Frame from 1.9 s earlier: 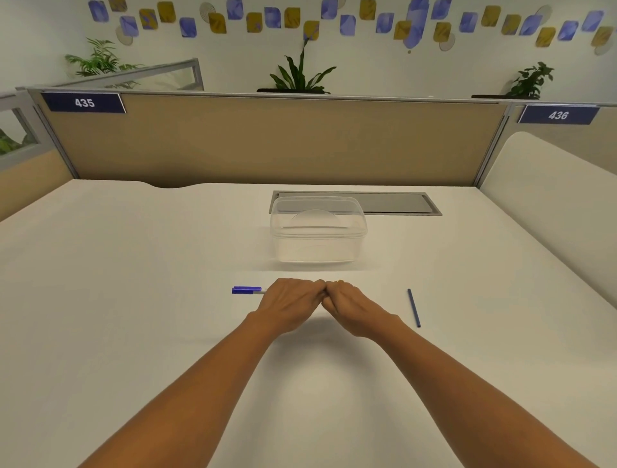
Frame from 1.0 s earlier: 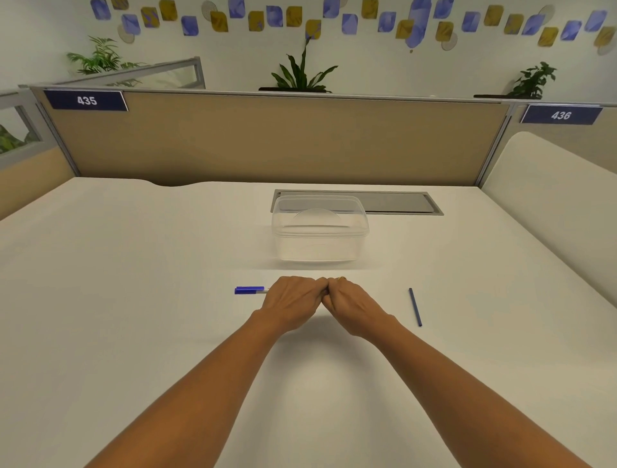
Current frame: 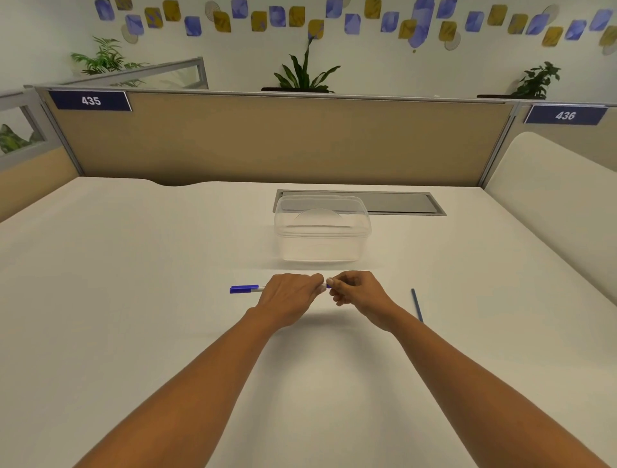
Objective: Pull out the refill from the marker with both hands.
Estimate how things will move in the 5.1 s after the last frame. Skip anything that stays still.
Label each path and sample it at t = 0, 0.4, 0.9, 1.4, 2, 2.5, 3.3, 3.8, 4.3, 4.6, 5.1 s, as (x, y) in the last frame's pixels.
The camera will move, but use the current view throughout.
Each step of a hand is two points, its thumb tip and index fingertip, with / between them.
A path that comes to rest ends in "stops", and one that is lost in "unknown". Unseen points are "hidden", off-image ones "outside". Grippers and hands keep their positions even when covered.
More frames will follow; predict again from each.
white marker with blue cap: (275, 288) (276, 288) (276, 290) (276, 289) (273, 291) (279, 296) (278, 297) (319, 292) (356, 292) (363, 298) (364, 302)
small blue end plug: (329, 285) hidden hidden hidden hidden hidden hidden (344, 249) hidden hidden hidden
left hand: (322, 282)/(310, 287) (324, 281)/(310, 288) (323, 276)/(314, 280) (322, 279)/(309, 287) (318, 288)/(307, 287) (313, 288)/(315, 291) (322, 284)/(310, 289) (334, 260)/(334, 256) (316, 268)/(318, 267) (315, 272)/(315, 270) (316, 275)/(315, 274)
right hand: (326, 279)/(326, 289) (328, 280)/(326, 285) (326, 272)/(322, 288) (325, 276)/(323, 291) (325, 291)/(316, 300) (327, 296)/(329, 306) (329, 284)/(323, 295) (339, 248)/(334, 251) (317, 265)/(318, 279) (317, 268)/(317, 280) (318, 273)/(317, 279)

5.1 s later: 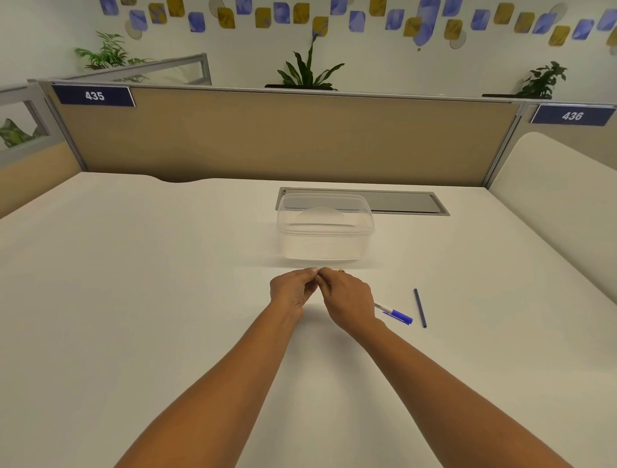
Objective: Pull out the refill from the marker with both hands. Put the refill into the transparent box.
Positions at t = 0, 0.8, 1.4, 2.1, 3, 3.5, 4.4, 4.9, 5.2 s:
white marker with blue cap: (366, 302) (353, 305) (343, 307) (344, 317) (310, 287) (310, 287) (359, 293) (360, 289) (354, 281)
small blue end plug: hidden hidden hidden hidden (296, 271) (297, 272) (295, 281) (297, 298) (298, 301)
left hand: (318, 274)/(317, 272) (314, 268)/(320, 270) (307, 265)/(311, 272) (311, 267)/(325, 272) (293, 259)/(301, 263) (293, 260)/(302, 265) (293, 270)/(291, 276) (302, 297)/(295, 295) (294, 289)/(292, 290)
right hand: (320, 271)/(319, 277) (312, 273)/(306, 276) (310, 276)/(304, 261) (309, 273)/(306, 291) (304, 277)/(301, 294) (306, 278)/(301, 284) (324, 276)/(315, 272) (329, 289)/(315, 283) (326, 290)/(314, 289)

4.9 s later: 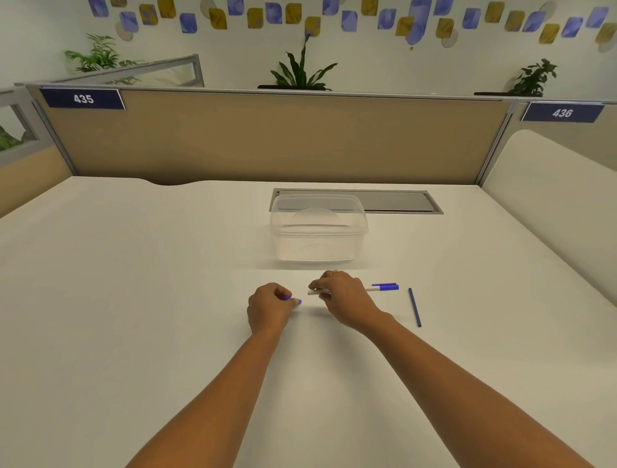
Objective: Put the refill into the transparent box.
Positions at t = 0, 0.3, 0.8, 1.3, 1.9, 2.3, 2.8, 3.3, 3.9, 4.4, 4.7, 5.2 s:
white marker with blue cap: (354, 290) (348, 281) (323, 273) (315, 270) (326, 271) (291, 265) (288, 267) (309, 282) (303, 272) (279, 267) (259, 268) (282, 282)
dark blue refill stick: hidden hidden hidden hidden hidden hidden hidden hidden hidden (318, 301) (324, 297) (362, 288)
left hand: (296, 299)/(290, 297) (288, 291)/(286, 292) (329, 263)/(320, 258) (318, 266)/(315, 258) (327, 275)/(325, 267) (294, 264)/(290, 260) (290, 264)/(288, 261) (309, 283)/(308, 278) (304, 273)/(304, 271) (277, 264)/(278, 262) (260, 266)/(260, 266) (284, 280)/(286, 282)
right hand: (323, 290)/(310, 284) (320, 292)/(308, 291) (317, 303)/(306, 304) (318, 289)/(323, 276) (324, 288)/(320, 282) (323, 289)/(324, 283) (331, 278)/(319, 282) (361, 279)/(346, 283) (335, 298)/(326, 289) (319, 305)/(318, 301) (334, 305)/(332, 301) (361, 303)/(366, 302)

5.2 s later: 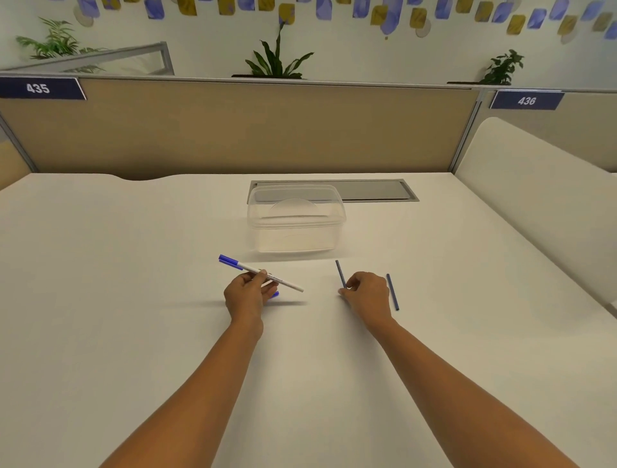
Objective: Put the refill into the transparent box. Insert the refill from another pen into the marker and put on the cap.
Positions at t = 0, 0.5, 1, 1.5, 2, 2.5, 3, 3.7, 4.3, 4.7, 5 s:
white marker with blue cap: (260, 274) (267, 279) (267, 279) (259, 276) (253, 267) (254, 264) (261, 265) (266, 284) (258, 292) (257, 292) (249, 293)
dark blue refill stick: (341, 276) (349, 287) (349, 287) (331, 276) (303, 215) (294, 244) stops
dark blue refill stick: (392, 291) (392, 291) (392, 291) (392, 291) (392, 291) (392, 291) (392, 291) (392, 285) (381, 289) (346, 280) (325, 288)
left hand: (263, 272)/(264, 273) (269, 276)/(271, 277) (269, 277)/(270, 276) (261, 273)/(261, 272) (254, 264)/(256, 264) (255, 262)/(257, 262) (263, 262)/(264, 262) (268, 282)/(270, 281) (263, 289)/(263, 291) (261, 288)/(262, 290) (253, 289)/(256, 292)
right hand: (341, 291)/(346, 290) (364, 280)/(366, 282) (355, 287)/(361, 293) (340, 277)/(340, 283) (311, 211)/(312, 214) (308, 203)/(305, 207) (327, 218)/(326, 219) (386, 286)/(390, 278) (394, 299)/(385, 298) (355, 287)/(350, 286) (335, 293)/(328, 292)

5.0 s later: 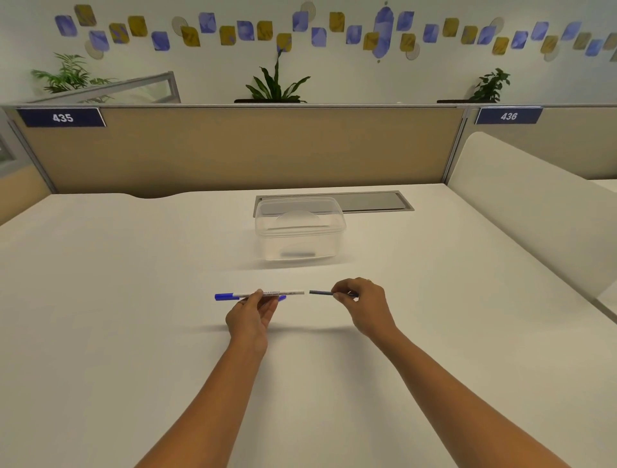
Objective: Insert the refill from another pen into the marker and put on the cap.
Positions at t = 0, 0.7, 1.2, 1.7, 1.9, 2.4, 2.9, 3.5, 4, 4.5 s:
white marker with blue cap: (259, 294) (257, 295) (253, 291) (265, 289) (269, 288) (273, 289) (298, 261) (266, 268) (252, 272) (264, 272)
dark blue refill stick: (329, 293) (322, 290) (316, 288) (318, 284) (329, 277) hidden hidden hidden hidden hidden
left hand: (263, 291)/(266, 293) (260, 292)/(263, 295) (256, 289)/(259, 291) (269, 286)/(270, 288) (273, 286)/(274, 287) (277, 286)/(279, 287) (268, 274)/(252, 269) (267, 276)/(267, 272) (254, 281)/(256, 278) (262, 283)/(266, 278)
right hand: (338, 293)/(331, 292) (330, 290)/(324, 289) (319, 287)/(313, 286) (315, 282)/(315, 275) (315, 275)/(326, 273) (309, 270)/(312, 273) (325, 235)/(326, 237) (292, 259)/(291, 253) (278, 308)/(266, 303) (313, 296)/(306, 297)

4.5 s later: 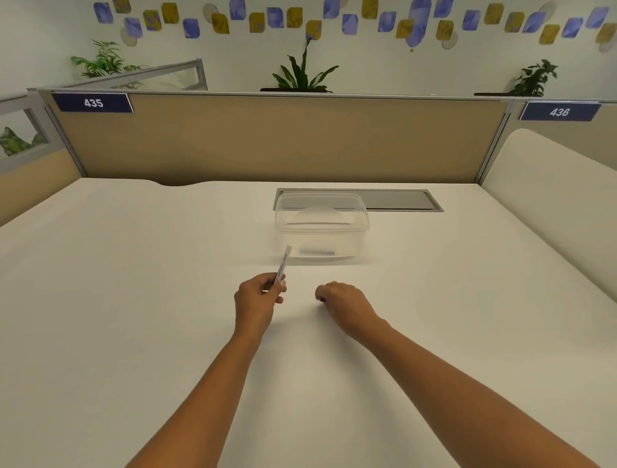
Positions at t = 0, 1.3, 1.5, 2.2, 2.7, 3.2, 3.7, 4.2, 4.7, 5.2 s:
white marker with blue cap: (281, 270) (301, 279) (300, 279) (303, 274) (307, 269) (312, 266) (313, 268) (315, 263) (337, 268) (342, 266)
small blue end plug: hidden (327, 247) (326, 249) (328, 243) (329, 238) (330, 236) (329, 239) (335, 233) (372, 229) (380, 228)
left hand: (279, 281)/(283, 276) (300, 284)/(302, 278) (299, 284)/(300, 277) (302, 273)/(309, 274) (307, 266)/(312, 272) (310, 266)/(315, 275) (312, 269)/(317, 280) (315, 263)/(321, 265) (332, 275)/(325, 274) (335, 275)/(333, 284)
right hand: (331, 298)/(323, 298) (334, 238)/(332, 234) (331, 239)/(334, 236) (326, 244)/(329, 240) (322, 246)/(329, 231) (318, 249)/(327, 232) (320, 248)/(327, 237) (329, 238)/(323, 237) (374, 222)/(362, 244) (375, 224)/(364, 239)

